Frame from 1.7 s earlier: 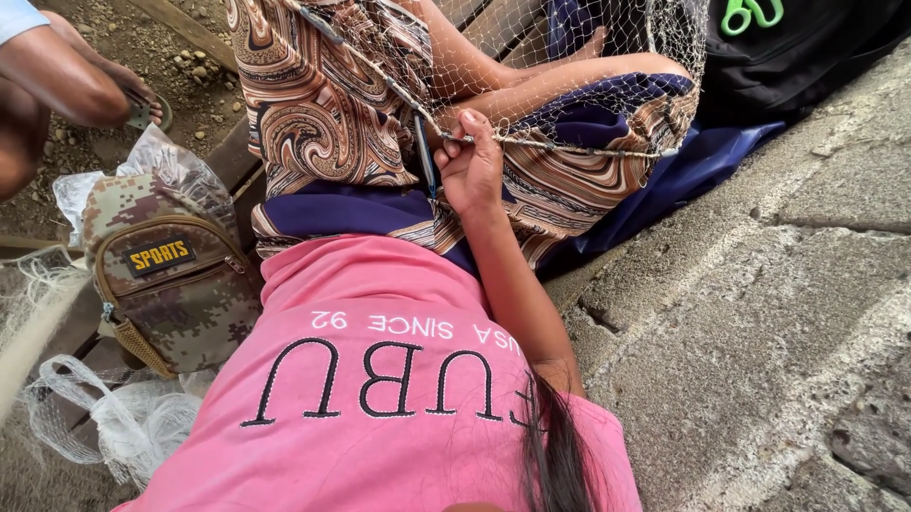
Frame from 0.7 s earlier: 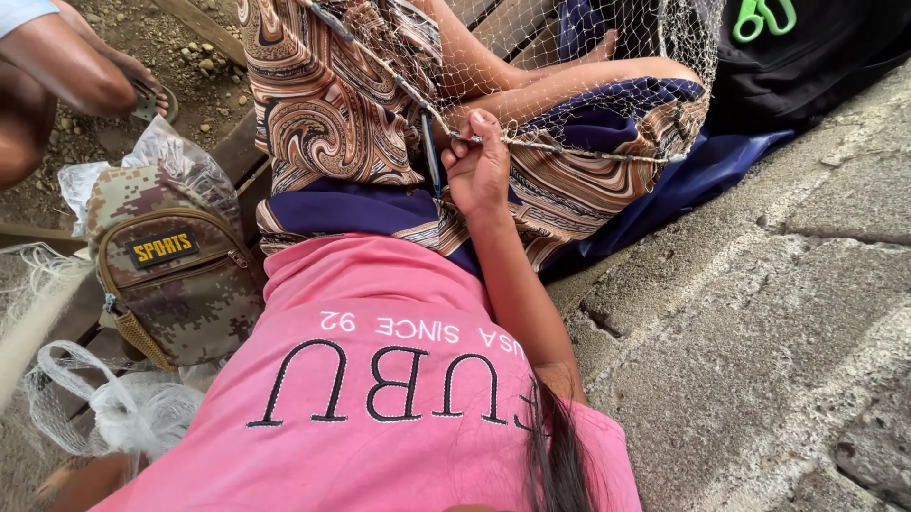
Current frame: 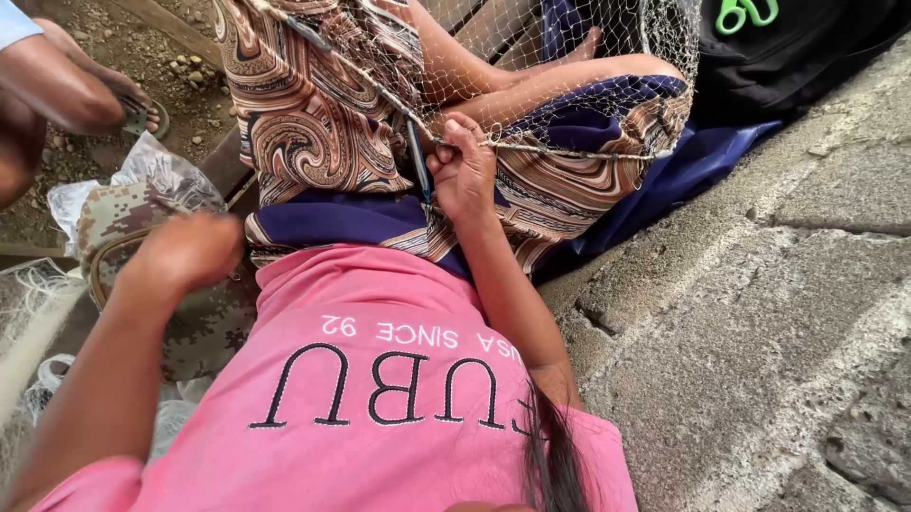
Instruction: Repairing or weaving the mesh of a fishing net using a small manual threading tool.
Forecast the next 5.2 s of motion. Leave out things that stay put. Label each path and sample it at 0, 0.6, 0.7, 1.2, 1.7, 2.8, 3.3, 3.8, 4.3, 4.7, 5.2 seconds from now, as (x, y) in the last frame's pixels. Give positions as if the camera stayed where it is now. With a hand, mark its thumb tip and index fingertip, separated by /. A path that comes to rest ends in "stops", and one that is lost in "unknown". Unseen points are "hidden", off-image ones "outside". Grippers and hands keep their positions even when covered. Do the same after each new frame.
blue netting needle: (419, 159) hidden hidden hidden (375, 46) (447, 140) (504, 291) (585, 319) (622, 311) (609, 297) (607, 290)
small gray metal sinker: (169, 205) (443, 130) (445, 127) (447, 132) (448, 121) hidden (452, 129) (446, 131) hidden hidden hidden
left hand: (221, 257)/(213, 264) (432, 169)/(426, 171) (439, 169)/(434, 167) (412, 173)/(409, 174) (383, 75)/(409, 40) (437, 128)/(457, 128) (500, 256)/(516, 275) (567, 282)/(603, 312) (594, 274)/(632, 294) (597, 274)/(613, 286) (597, 272)/(610, 275)
right hand: (446, 127)/(455, 116) (453, 111)/(458, 103) (453, 110)/(457, 102) (457, 111)/(462, 103) (462, 104)/(467, 98) (459, 123)/(460, 113) (467, 116)/(453, 104) (455, 123)/(452, 112) (445, 127)/(453, 112) (444, 126)/(450, 116) (449, 123)/(450, 119)

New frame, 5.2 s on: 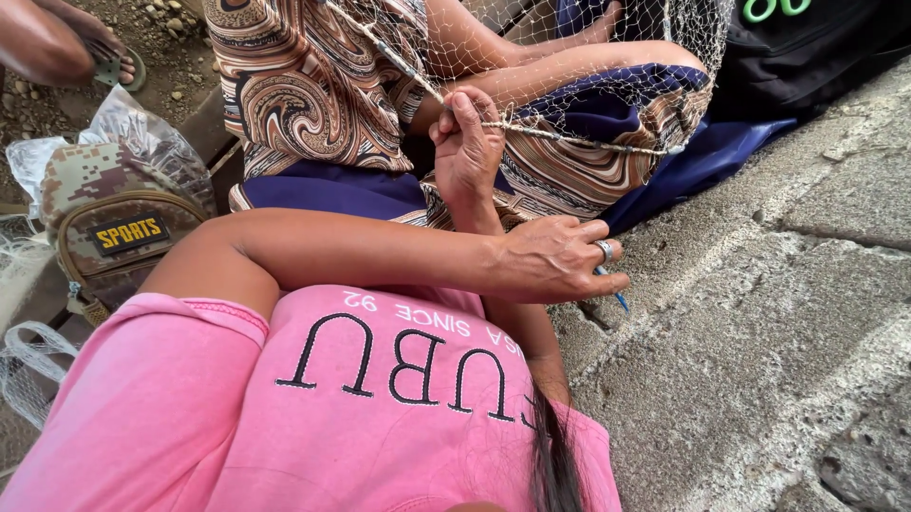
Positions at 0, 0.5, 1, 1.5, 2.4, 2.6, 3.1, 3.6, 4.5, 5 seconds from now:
blue netting needle: (612, 287) (413, 77) (414, 87) (483, 104) (454, 58) (469, 46) (452, 88) (438, 86) (514, 307) (508, 286)
small gray metal sinker: hidden (447, 112) (444, 114) (454, 116) (471, 120) (473, 120) (472, 118) (470, 117) (468, 114) hidden
left hand: (604, 268)/(618, 273) (377, 68)/(410, 60) (393, 83)/(414, 71) (476, 106)/(481, 82) (447, 52)/(435, 44) (445, 37)/(467, 27) (437, 94)/(420, 65) (420, 64)/(426, 79) (492, 310)/(512, 290) (496, 287)/(510, 295)
right hand: (457, 99)/(459, 95) (454, 104)/(455, 100) (453, 105)/(452, 98) (462, 120)/(457, 110) (444, 110)/(446, 113) (444, 109)/(445, 115) (443, 108)/(445, 108) (441, 110)/(443, 109) (442, 112)/(444, 114) (443, 117)/(448, 117)

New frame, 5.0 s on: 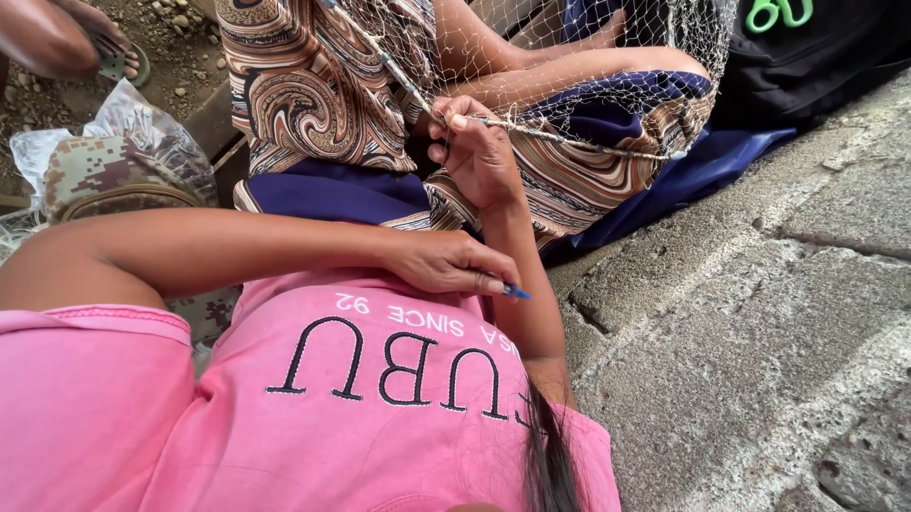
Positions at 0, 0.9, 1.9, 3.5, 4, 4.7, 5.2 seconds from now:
blue netting needle: (512, 290) (594, 325) (456, 31) (494, 107) (473, 99) (445, 88) (407, 103)
left hand: (500, 291)/(514, 299) (576, 324)/(604, 330) (482, 60)/(493, 51) (474, 92)/(489, 90) (455, 54)/(483, 47) (455, 95)/(458, 98) (465, 184)/(464, 185)
right hand: (451, 122)/(455, 123) (457, 128)/(454, 122) (469, 112)/(460, 104) (469, 111)/(455, 110) stops

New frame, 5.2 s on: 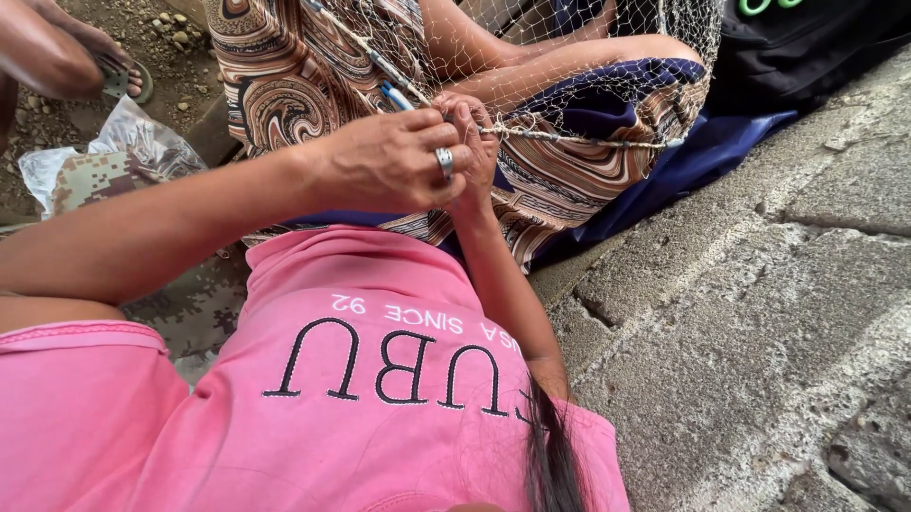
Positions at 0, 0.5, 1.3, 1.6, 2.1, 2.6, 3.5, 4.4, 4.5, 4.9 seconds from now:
blue netting needle: (397, 100) (579, 366) (582, 360) (579, 358) (575, 305) (602, 308) (477, 69) (608, 302) (605, 301) (578, 310)
small gray metal sinker: hidden (444, 115) hidden hidden (468, 106) (452, 119) hidden hidden hidden (443, 105)
left hand: (458, 179)/(458, 180) (551, 351)/(588, 351) (561, 355)/(589, 359) (557, 355)/(586, 359) (550, 306)/(587, 303) (569, 295)/(609, 292) (457, 89)/(471, 55) (605, 282)/(618, 307) (603, 285)/(615, 308) (567, 290)/(595, 316)
right hand: (462, 108)/(446, 108) (454, 122)/(451, 113) (457, 113)/(452, 119) (449, 105)/(450, 109) (492, 102)/(481, 92) (473, 104)/(464, 89) (473, 108)/(470, 97) (458, 115)/(467, 96) (459, 109)/(467, 92) (457, 103)/(461, 93)

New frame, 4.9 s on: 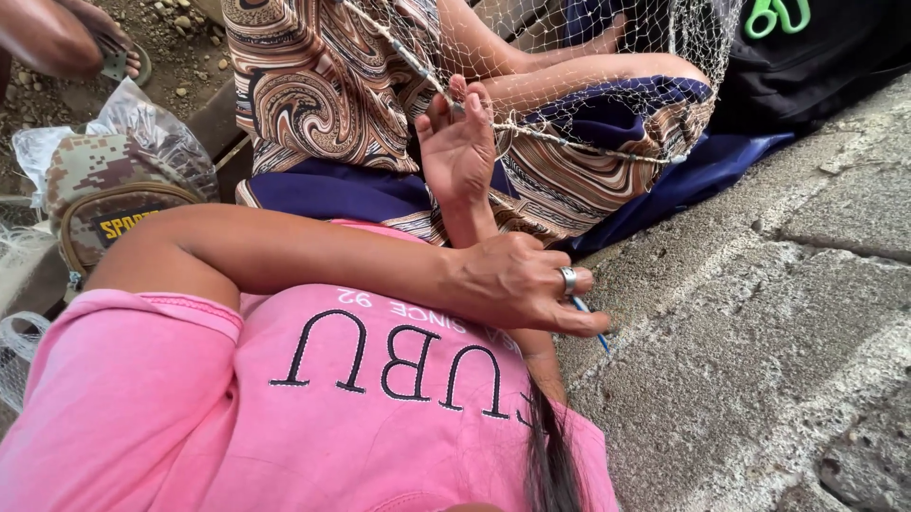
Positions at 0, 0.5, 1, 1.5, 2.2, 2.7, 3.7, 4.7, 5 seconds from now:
blue netting needle: (585, 313) (581, 343) (584, 332) (582, 251) (661, 306) (670, 285) (526, 120) (504, 119) (519, 114)
small gray metal sinker: (455, 104) (458, 110) (463, 110) (461, 112) (462, 102) (473, 113) hidden hidden hidden
left hand: (574, 293)/(601, 320) (549, 310)/(588, 324) (544, 304)/(585, 314) (545, 225)/(579, 227) (640, 299)/(645, 283) (647, 278)/(653, 263) (512, 129)/(525, 131) (452, 115)/(486, 113) (502, 133)/(517, 107)
right hand: (470, 103)/(474, 93) (473, 112)/(470, 102) (477, 111)/(481, 105) (483, 115)/(484, 110) (473, 104)/(477, 98) (489, 111)/(472, 108) (481, 121)/(466, 121) (459, 120)/(467, 111) (469, 121)/(467, 109)

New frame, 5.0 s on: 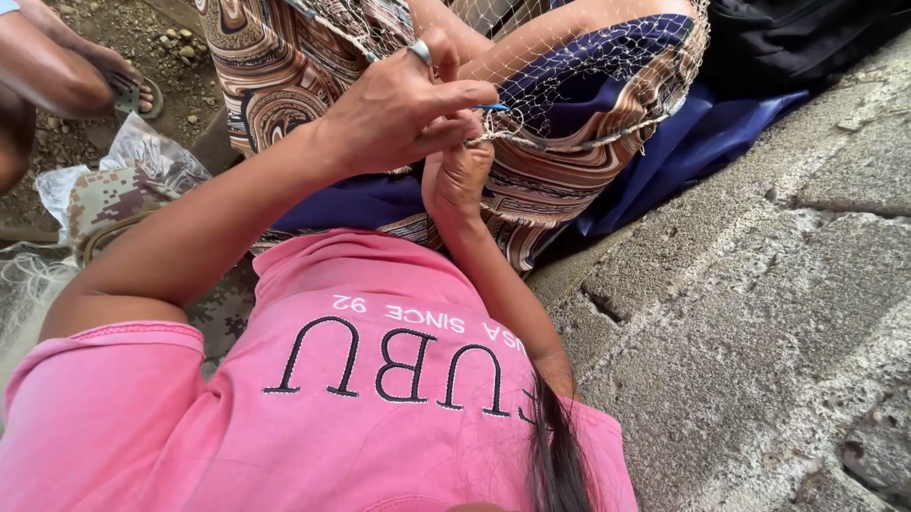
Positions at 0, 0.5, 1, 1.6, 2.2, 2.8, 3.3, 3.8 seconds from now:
blue netting needle: (488, 107) (598, 117) (406, 88) (332, 39) (290, 188) (436, 240) (485, 223) (495, 230)
white fishing net with weighted rope: (551, 67) (621, 62) (544, 65) (546, 68) (535, 67) (530, 68) stops
left hand: (473, 128)/(485, 100) (568, 110)/(578, 105) (417, 90)/(412, 98) (421, 127)/(414, 136) (291, 199)/(328, 194) (423, 247)/(433, 227) (473, 230)/(489, 216) (480, 235)/(493, 221)
right hand: (443, 119)/(442, 107) (428, 120)/(441, 115) (431, 120)/(436, 104) (431, 118)/(430, 114) (422, 132)/(428, 129) (412, 128)/(414, 132) (427, 135)/(425, 130) (428, 136)/(433, 130)

